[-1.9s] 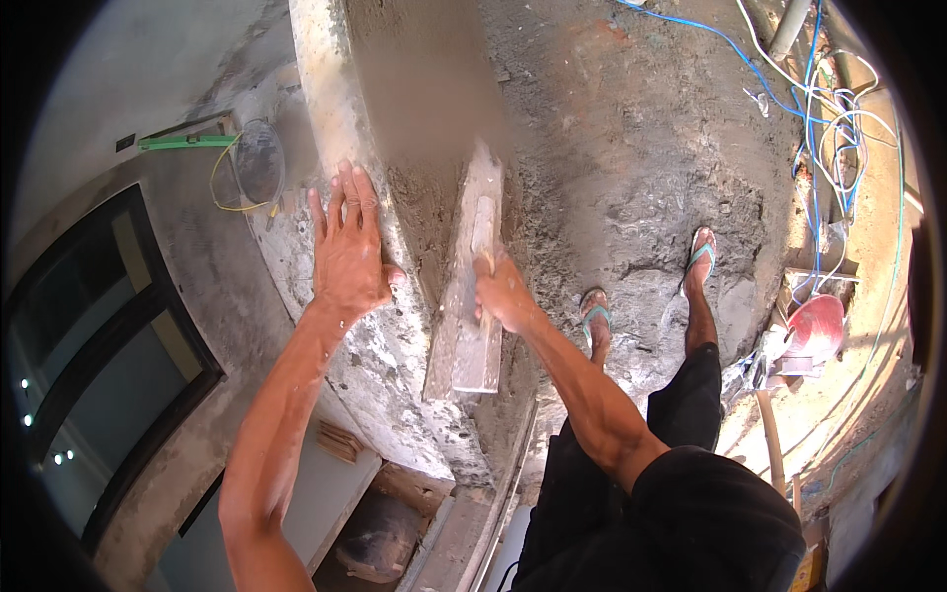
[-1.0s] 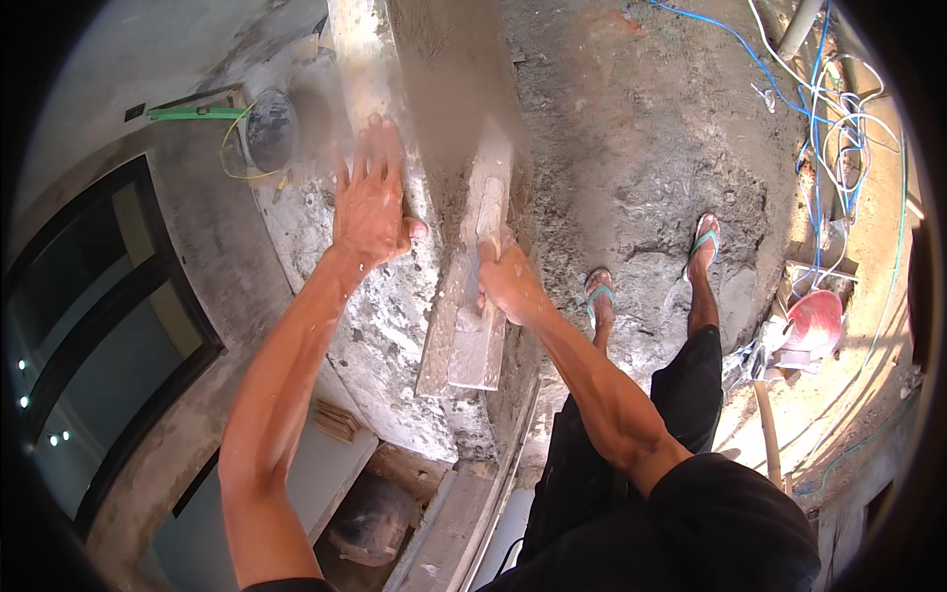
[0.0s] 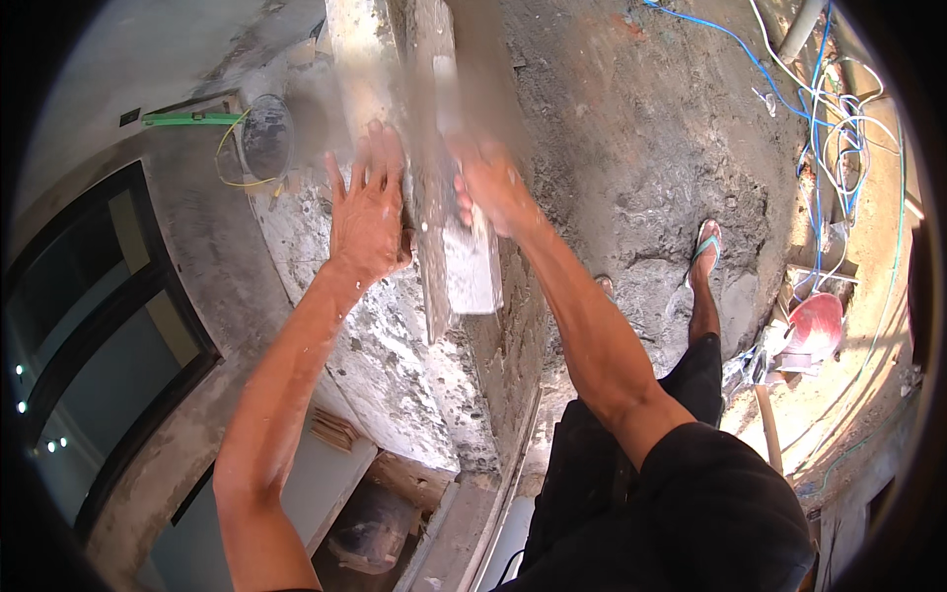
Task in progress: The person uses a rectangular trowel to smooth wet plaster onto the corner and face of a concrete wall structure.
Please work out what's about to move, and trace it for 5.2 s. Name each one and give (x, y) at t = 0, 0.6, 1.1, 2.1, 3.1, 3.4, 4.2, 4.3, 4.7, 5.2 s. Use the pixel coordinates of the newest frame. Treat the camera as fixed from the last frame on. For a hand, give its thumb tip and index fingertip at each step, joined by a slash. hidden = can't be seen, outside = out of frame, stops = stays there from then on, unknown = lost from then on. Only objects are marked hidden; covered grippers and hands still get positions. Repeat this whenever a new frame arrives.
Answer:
rectangular wooden plastering trowel: (451, 185) (529, 379) (490, 260) (612, 292) (778, 456) (733, 431) (541, 431) (527, 421) (518, 397) (484, 460)
left hand: (404, 244)/(389, 134) (423, 240)/(380, 138) (419, 236)/(388, 133) (420, 234)/(382, 129) (447, 322)/(436, 256) (450, 333)/(438, 260) (426, 314)/(422, 240) (425, 311)/(422, 241) unknown
right hand: (452, 155)/(469, 142) (549, 367)/(541, 340) (501, 236)/(496, 238) (630, 263)/(612, 264) (796, 460)/(792, 442) (759, 441)/(754, 426) (550, 423)/(548, 407) (543, 413)/(541, 400) (529, 384)/(527, 378) (488, 461)/(498, 435)

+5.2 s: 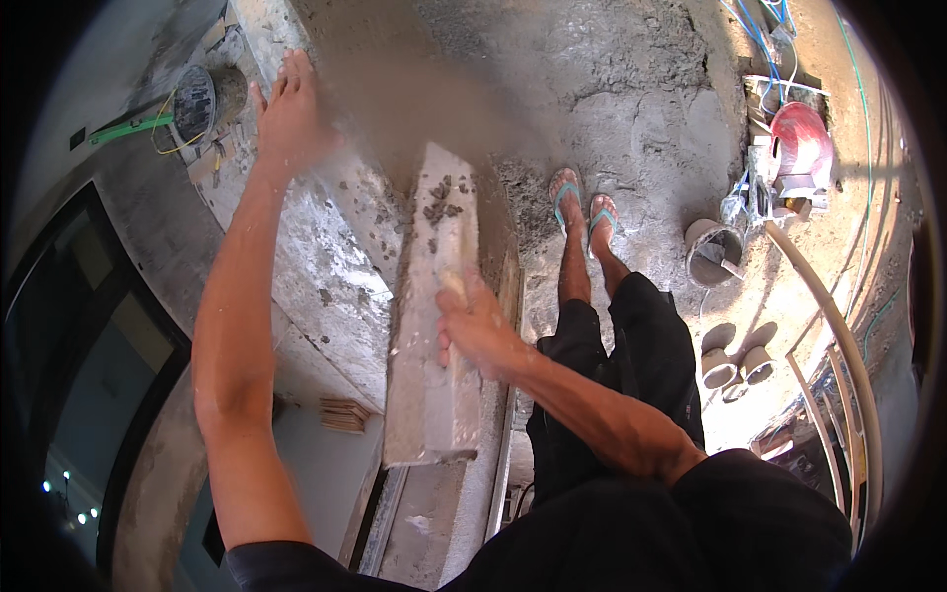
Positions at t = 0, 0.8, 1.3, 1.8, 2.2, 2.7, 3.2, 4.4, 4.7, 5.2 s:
rectangular wooden plastering trowel: (436, 303) (458, 228) (436, 328) (471, 199) (433, 197) (361, 274) (445, 170) (444, 147) (419, 137) (380, 205)
right hand: (437, 295)/(450, 269) (465, 201)/(465, 207) (442, 306)/(443, 279) (480, 172)/(478, 178) (442, 169)/(439, 173) (365, 248)/(380, 216) (456, 143)/(453, 151) (449, 110)/(448, 105) (423, 107)/(421, 111) (378, 169)/(378, 157)

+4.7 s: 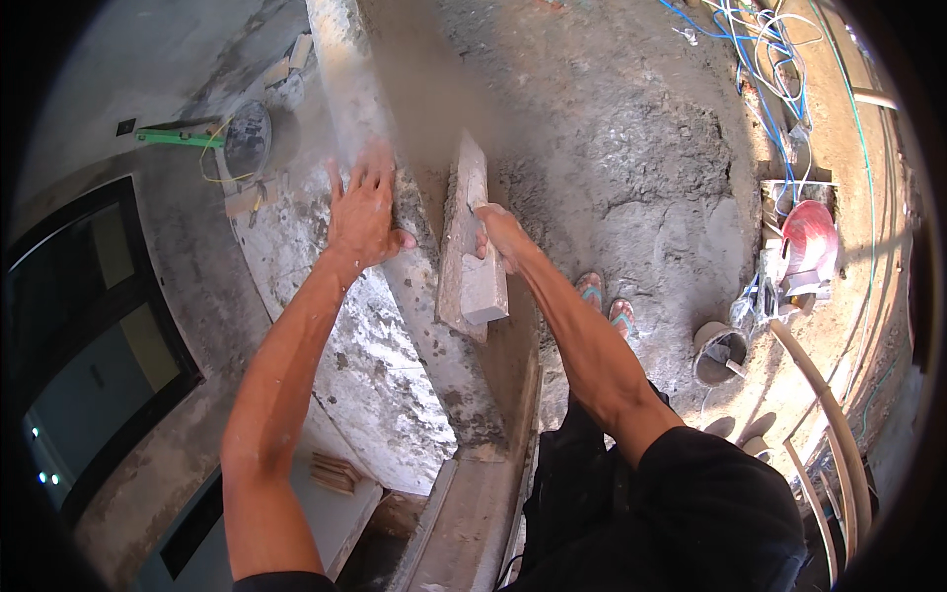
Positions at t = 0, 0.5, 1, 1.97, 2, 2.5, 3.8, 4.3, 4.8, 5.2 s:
rectangular wooden plastering trowel: (469, 240) (446, 315) (536, 250) (480, 179) (474, 165) (514, 338) (494, 198) (503, 151) (518, 183) (522, 160)
left hand: (404, 240)/(385, 139) (382, 236)/(381, 142) (394, 243)/(372, 139) (395, 247)/(372, 141) (395, 246)/(375, 139) (389, 253)/(371, 144) (382, 251)/(380, 138) (393, 248)/(383, 135) (397, 217)/(386, 145) (409, 223)/(382, 146)
right hand: (478, 212)/(473, 213) (452, 286)/(446, 267) (542, 223)/(533, 228) (484, 155)/(482, 161) (482, 148)/(480, 154) (517, 312)/(513, 312) (496, 181)/(492, 192) (503, 136)/(498, 152) (514, 157)/(512, 176) (508, 124)/(507, 143)

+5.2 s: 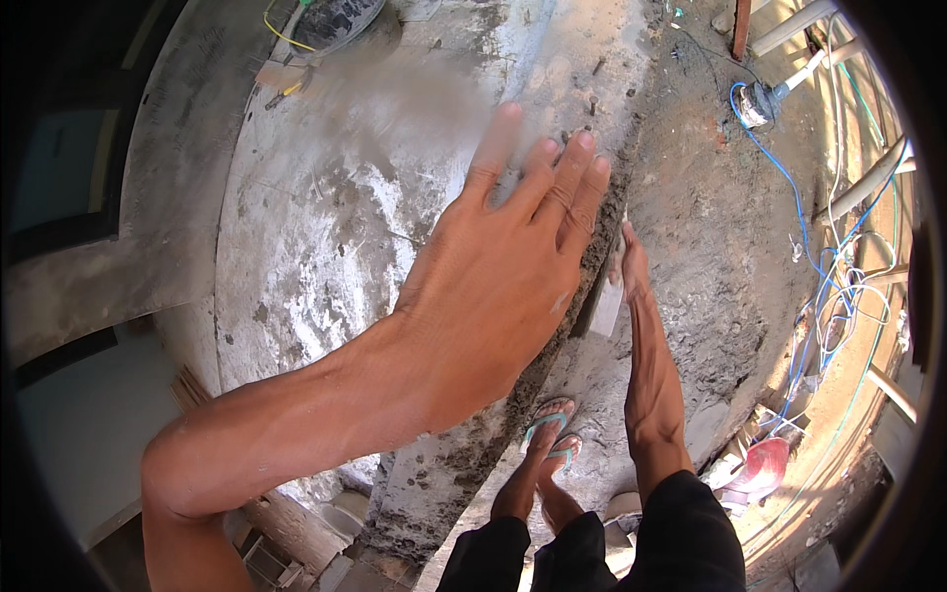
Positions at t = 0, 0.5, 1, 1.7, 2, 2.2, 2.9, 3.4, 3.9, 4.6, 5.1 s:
rectangular wooden plastering trowel: (611, 269) (548, 334) (567, 289) (540, 388) (532, 349) (490, 448) (522, 399) (510, 409) (481, 445) (445, 554) (433, 518)
left hand: (514, 303)/(591, 173) (500, 308)/(591, 172) (473, 295)/(595, 173) (450, 269)/(579, 138) (456, 274)/(580, 140) (444, 274)/(567, 133) (448, 280)/(574, 136) (444, 288)/(566, 140) (446, 277)/(593, 146) (432, 221)/(566, 128) (426, 211)/(568, 128)
right hand: (626, 224)/(610, 240) (569, 309)/(550, 326) (581, 278)/(562, 283) (561, 376)/(541, 377) (548, 340)/(533, 341) (504, 432)/(490, 429) (540, 379)/(526, 372) (529, 394)/(516, 387) (502, 432)/(488, 428) (461, 551)/(462, 530) (450, 517)/(452, 498)

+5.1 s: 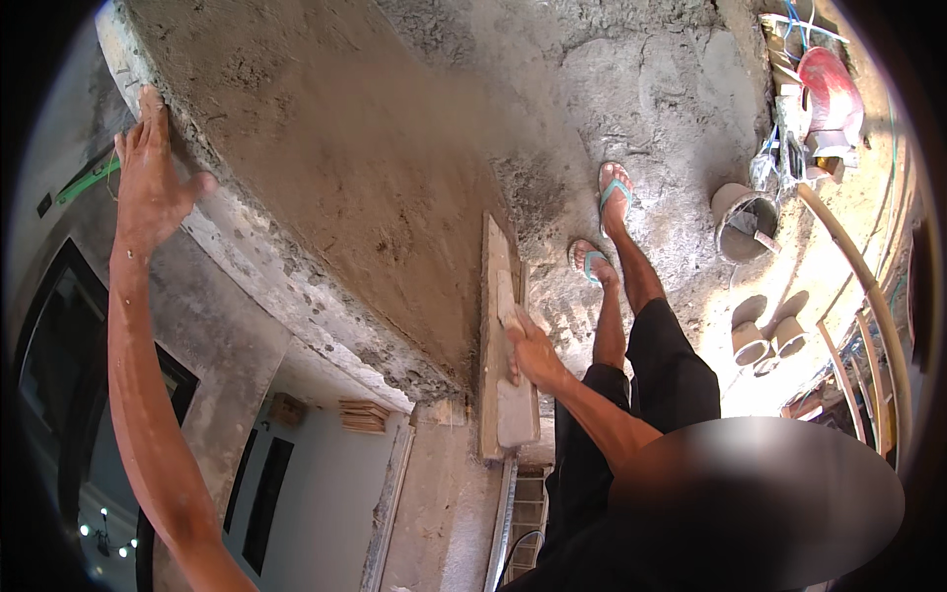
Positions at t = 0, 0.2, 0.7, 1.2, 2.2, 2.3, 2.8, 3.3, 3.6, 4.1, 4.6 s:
rectangular wooden plastering trowel: (503, 340) (506, 341) (478, 325) (492, 288) (507, 326) (516, 345) (480, 258) (456, 209) (465, 189) (486, 273) (504, 279)
right hand: (511, 328)/(513, 308) (515, 330)/(517, 311) (489, 319)/(494, 290) (502, 276)/(503, 264) (512, 313)/(515, 297) (521, 328)/(524, 312) (488, 239)/(486, 239) (454, 185)/(458, 163) (464, 169)/(468, 158) (497, 261)/(498, 241) (508, 262)/(510, 254)

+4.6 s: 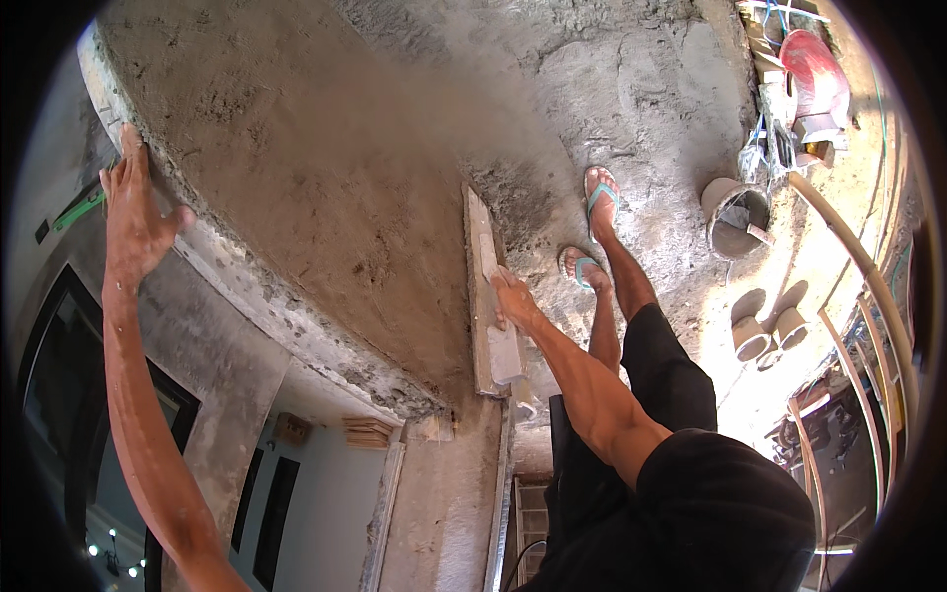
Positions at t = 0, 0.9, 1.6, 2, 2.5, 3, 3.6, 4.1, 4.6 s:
rectangular wooden plastering trowel: (490, 293) (449, 295) (504, 327) (506, 365) (485, 293) (514, 391) (483, 375) (471, 349) (404, 382)
left hand: (168, 210)/(131, 125) (170, 212)/(134, 125) (186, 205)/(140, 121) (189, 193)/(140, 117) (189, 189)/(145, 114) (194, 193)/(144, 118) (190, 200)/(136, 125) (203, 194)/(139, 118) (207, 177)/(147, 101)
right hand: (492, 275)/(495, 267) (456, 283)/(460, 266) (512, 307)/(509, 292) (513, 342)/(511, 326) (494, 268)/(491, 273) (524, 366)/(519, 358) (488, 345)/(494, 330) (481, 326)/(483, 318) (404, 361)/(423, 340)

